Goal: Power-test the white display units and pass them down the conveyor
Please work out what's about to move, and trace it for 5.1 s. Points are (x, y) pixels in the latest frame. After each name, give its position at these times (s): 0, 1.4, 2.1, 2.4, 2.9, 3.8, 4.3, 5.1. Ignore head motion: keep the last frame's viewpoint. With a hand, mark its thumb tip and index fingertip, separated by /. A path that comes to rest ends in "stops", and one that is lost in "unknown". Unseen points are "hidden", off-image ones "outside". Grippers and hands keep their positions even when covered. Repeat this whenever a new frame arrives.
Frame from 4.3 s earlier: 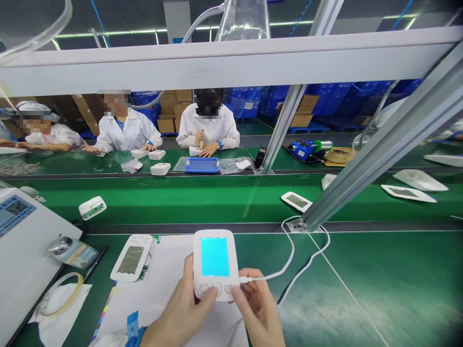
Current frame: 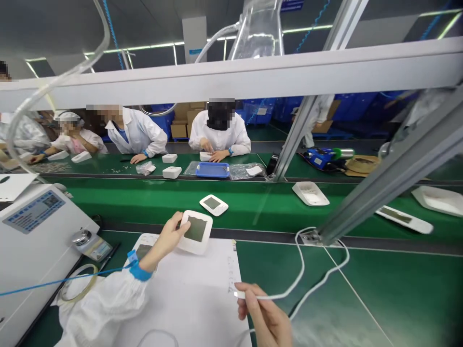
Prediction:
white display unit: (194, 231) (225, 267) (224, 269) stops
left hand: (195, 222)/(196, 220) (223, 297)/(215, 252) (222, 304)/(218, 259) stops

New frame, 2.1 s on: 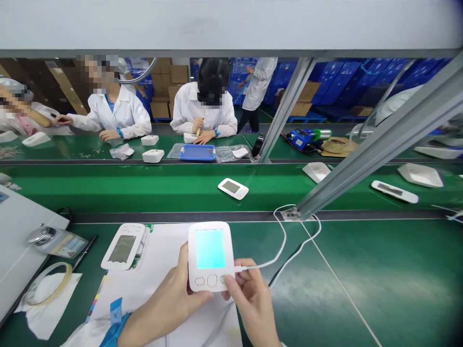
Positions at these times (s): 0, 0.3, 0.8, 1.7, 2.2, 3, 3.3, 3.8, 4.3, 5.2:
left hand: (208, 289)/(204, 246) (209, 290)/(204, 246) (208, 291)/(204, 248) (208, 290)/(203, 247) (206, 290)/(204, 249) (207, 289)/(203, 248) (205, 291)/(202, 250) (207, 291)/(202, 247) (205, 277)/(200, 249) (205, 277)/(200, 246)

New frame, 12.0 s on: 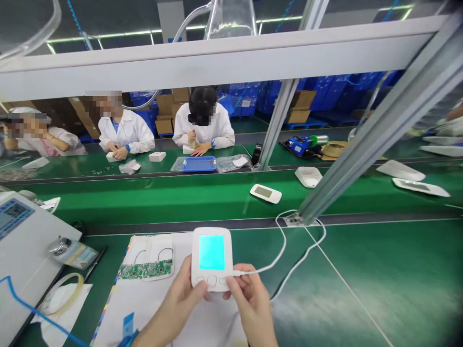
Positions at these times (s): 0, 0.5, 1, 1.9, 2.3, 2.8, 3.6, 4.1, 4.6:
white display unit: (212, 258) (215, 264) (214, 268) (212, 268) (209, 266) (210, 267) (212, 265) (210, 205) (210, 205)
white power cable: (282, 250) (287, 255) (287, 257) (283, 257) (282, 258) (283, 262) (285, 265) (286, 260) (277, 256)
left hand: (204, 276)/(207, 258) (216, 287)/(191, 241) (220, 290)/(194, 242) (218, 289)/(201, 246) (207, 276)/(197, 245) (209, 276)/(197, 245) (201, 274)/(196, 243) (182, 236)/(181, 222) (195, 274)/(205, 264)
right hand: (230, 273)/(232, 273) (227, 280)/(235, 274) (226, 281)/(233, 273) (226, 281)/(233, 274) (228, 278)/(228, 271) (231, 279)/(232, 272) (232, 278)/(232, 268) (241, 267)/(234, 271) (230, 275)/(227, 281)

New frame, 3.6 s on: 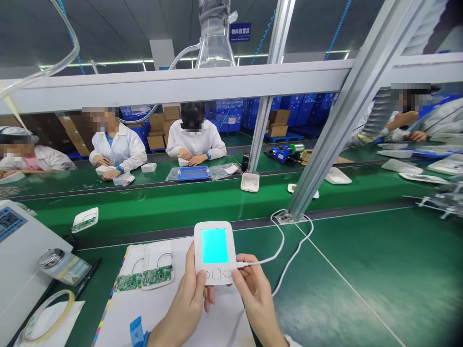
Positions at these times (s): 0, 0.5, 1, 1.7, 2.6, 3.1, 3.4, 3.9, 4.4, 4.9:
white display unit: (215, 253) (209, 199) stops
white display unit: hidden (205, 265) (209, 270) (220, 276) (216, 259) (215, 260) (222, 255) (224, 253) (226, 249) (223, 256)
white display unit: (85, 220) (85, 220) (85, 220) (85, 220) (85, 220) (85, 220) (85, 220) (181, 226) (189, 258) (189, 258)
left hand: (205, 265)/(197, 241) (183, 236)/(181, 224) (197, 276)/(206, 265) (221, 309)/(221, 264) (221, 265)/(227, 263) (224, 267)/(227, 264) (185, 228)/(183, 220) (176, 239)/(174, 234) (228, 277)/(212, 241) (230, 284)/(204, 246)
right hand: (234, 267)/(233, 260) (242, 257)/(236, 265) (232, 267)/(230, 277) (240, 257)/(235, 264) (240, 266)/(237, 274) (233, 273)/(233, 274) (238, 269)/(240, 270) (240, 266)/(241, 267) (241, 264)/(243, 265) (237, 272)/(241, 270)

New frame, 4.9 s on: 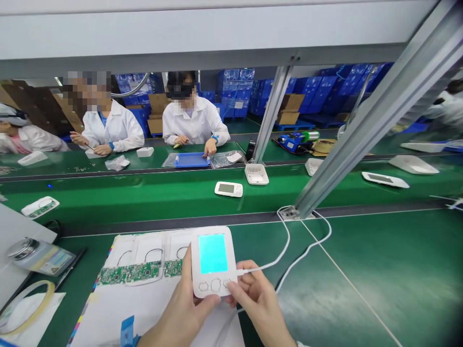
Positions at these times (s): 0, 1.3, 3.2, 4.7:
white display unit: (213, 260) (215, 264) (211, 262) (206, 253)
left hand: (220, 292)/(194, 243) (218, 307)/(204, 247) (210, 276)/(194, 246) (192, 237)/(191, 231)

